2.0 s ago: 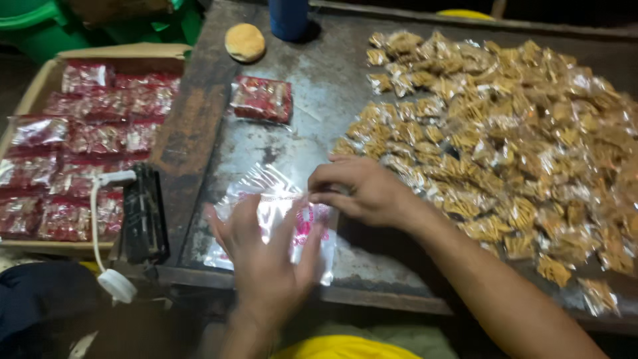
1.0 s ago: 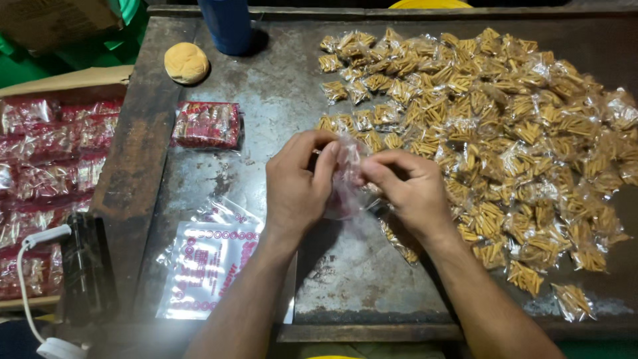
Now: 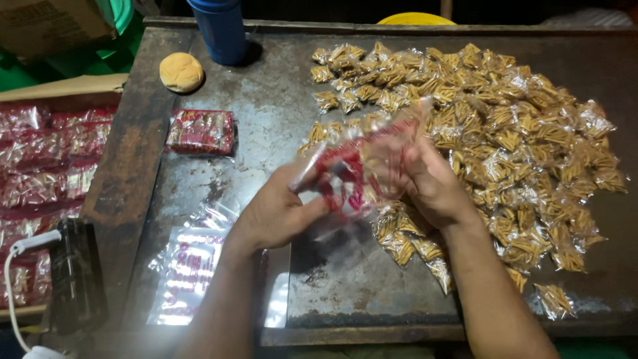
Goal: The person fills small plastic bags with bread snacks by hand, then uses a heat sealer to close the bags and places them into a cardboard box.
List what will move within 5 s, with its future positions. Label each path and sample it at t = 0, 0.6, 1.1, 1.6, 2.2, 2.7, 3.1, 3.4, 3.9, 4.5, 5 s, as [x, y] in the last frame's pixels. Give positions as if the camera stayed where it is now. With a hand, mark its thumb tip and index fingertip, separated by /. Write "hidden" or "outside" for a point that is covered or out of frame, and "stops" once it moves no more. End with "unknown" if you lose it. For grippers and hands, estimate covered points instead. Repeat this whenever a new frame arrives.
clear plastic bag with red print: [361, 170] [365, 167] [371, 161] [426, 116] [437, 108] [425, 114] [426, 119] [427, 121] [420, 123] [416, 123] [412, 127]
bunch of small clear packets of snack sticks: hidden hidden hidden [298, 213] [291, 165] [318, 194] [307, 193] [304, 189] [307, 184] [321, 219] [321, 213]
left hand: [343, 208]/[354, 176] [340, 183]/[345, 143] [339, 178]/[338, 146] [299, 226]/[293, 217] [290, 160]/[285, 143] [309, 210]/[318, 185] [305, 204]/[305, 191] [305, 202]/[309, 180] [301, 187]/[311, 170] [319, 239]/[327, 223] [326, 225]/[309, 205]
right hand: [412, 153]/[394, 137] [394, 168]/[388, 164] [403, 157]/[401, 161] [462, 129]/[451, 132] [474, 119]/[459, 109] [463, 124]/[449, 114] [461, 122]/[446, 118] [465, 121]/[450, 122] [458, 130]/[443, 120] [454, 128]/[437, 119] [449, 128]/[438, 124]

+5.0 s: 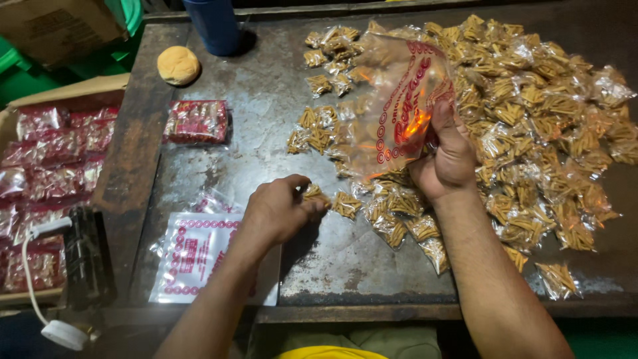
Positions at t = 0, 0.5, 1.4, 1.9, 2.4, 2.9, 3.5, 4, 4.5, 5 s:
clear plastic bag with red print: [401, 106] [398, 105] [396, 108] [392, 109] [389, 113] [380, 123] [380, 126] [379, 125] [383, 122] [384, 125]
bunch of small clear packets of snack sticks: [314, 197] [317, 203] [323, 200] [352, 216] [358, 213] [330, 209] [320, 196] [330, 201] [339, 191] [341, 217]
left hand: [322, 210]/[307, 191] [314, 218]/[316, 200] [324, 213]/[327, 194] [361, 227]/[345, 211] [361, 232]/[362, 200] [329, 234]/[341, 212] [322, 214]/[316, 189] [341, 228]/[328, 207] [350, 209]/[335, 192] [336, 230]/[341, 213]
right hand: [439, 104]/[428, 101] [438, 98]/[427, 103] [435, 103]/[424, 111] [428, 114]/[419, 119] [428, 110]/[416, 114] [418, 117]/[408, 120] [420, 121]/[410, 123] [419, 119]/[407, 117] [421, 115]/[410, 120] [423, 122]/[412, 125]

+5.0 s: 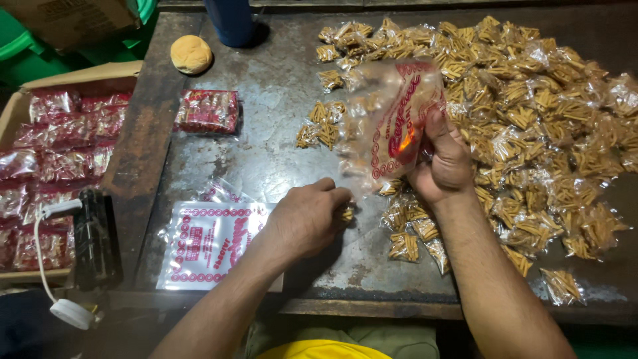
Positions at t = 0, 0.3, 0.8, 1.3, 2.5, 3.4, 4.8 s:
clear plastic bag with red print: [395, 123] [398, 124] [376, 139] [350, 129] [377, 149] [370, 193] [362, 167]
bunch of small clear packets of snack sticks: [346, 212] [304, 161] [329, 158] [332, 149] hidden [382, 192] hidden
left hand: [341, 226]/[346, 208] [317, 186]/[310, 159] [322, 176]/[327, 141] [332, 165]/[331, 134] [346, 182]/[345, 153] [379, 214]/[370, 188] [360, 199]/[366, 157]
right hand: [434, 121]/[422, 124] [432, 124]/[408, 103] [412, 146]/[408, 143] [379, 147]/[425, 90] [312, 199]/[325, 211] [386, 174]/[377, 154] [379, 130]/[359, 168]

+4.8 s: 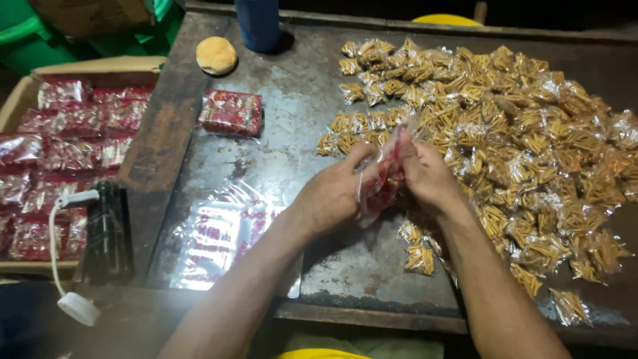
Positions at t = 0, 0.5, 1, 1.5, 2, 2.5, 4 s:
clear plastic bag with red print: [384, 177] [379, 177] [382, 170] [428, 139] [449, 133] [434, 137] [423, 145]
bunch of small clear packets of snack sticks: hidden hidden [396, 170] [431, 161] [450, 156] [437, 161] [431, 167]
bunch of small clear packets of snack sticks: [328, 144] [328, 144] [328, 144] [328, 144] [332, 140] [348, 139] [347, 148]
left hand: [379, 209]/[389, 168] [391, 196]/[381, 177] [387, 171]/[386, 162] [330, 97]/[332, 89] [337, 152]/[329, 142] [366, 150]/[340, 145] [358, 158]/[343, 147]
right hand: [405, 143]/[380, 178] [398, 155]/[386, 185] [417, 149]/[386, 170] [479, 118]/[423, 129] [518, 114]/[448, 112] [498, 119]/[434, 139] [487, 126]/[426, 158]

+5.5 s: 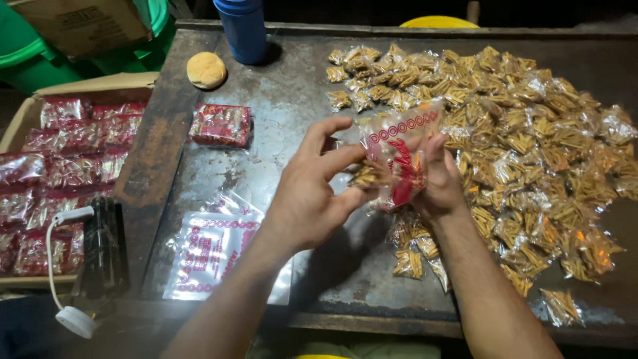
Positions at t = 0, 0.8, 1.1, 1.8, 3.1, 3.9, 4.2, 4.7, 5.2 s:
clear plastic bag with red print: [401, 155] [386, 168] [394, 170] [393, 173] [394, 175] [389, 183] stops
bunch of small clear packets of snack sticks: [367, 175] [381, 173] hidden hidden hidden hidden hidden hidden hidden
left hand: [375, 196]/[376, 165] [376, 177]/[375, 166] [381, 181]/[375, 175] [382, 195]/[376, 175] [404, 191]/[401, 183] [399, 200]/[396, 187] [394, 193]/[386, 183] [397, 199]/[382, 186] [378, 182]/[374, 188]
right hand: [442, 145]/[412, 153] [422, 159]/[381, 173] [429, 171]/[386, 168] [406, 183]/[378, 160] [422, 155]/[374, 149] [421, 160]/[370, 152] [430, 143]/[380, 145] [417, 143]/[371, 161] [420, 134]/[387, 176]

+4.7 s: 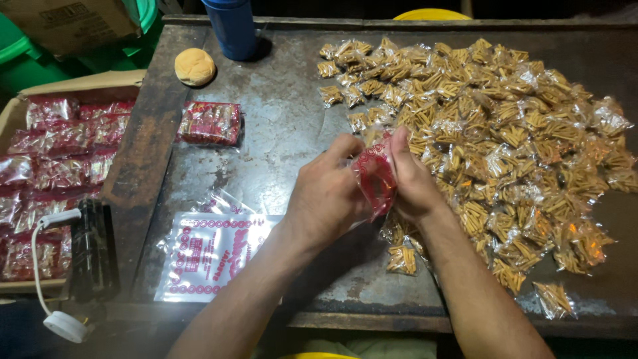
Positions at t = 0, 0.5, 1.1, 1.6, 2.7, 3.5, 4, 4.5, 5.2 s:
clear plastic bag with red print: [375, 177] [375, 180] [369, 177] [366, 178] [384, 164] [447, 138] [439, 136] [432, 142] [432, 140]
bunch of small clear packets of snack sticks: hidden hidden hidden hidden [386, 159] [424, 133] [419, 135] [414, 140] [414, 140]
bunch of small clear packets of snack sticks: hidden hidden hidden hidden hidden [352, 169] [331, 189] [339, 193] [334, 202]
left hand: [387, 193]/[372, 180] [367, 176]/[362, 182] [362, 186]/[356, 178] [362, 188]/[353, 177] [373, 166]/[394, 127] [358, 184]/[345, 170] [338, 195]/[329, 176] [346, 190]/[327, 174] [336, 218]/[336, 204]
right hand: [408, 135]/[362, 156] [409, 126]/[377, 170] [404, 139]/[357, 153] [395, 146]/[356, 154] [404, 134]/[372, 132] [459, 120]/[406, 118] [458, 120]/[398, 126] [458, 115]/[410, 130] [453, 122]/[403, 139]

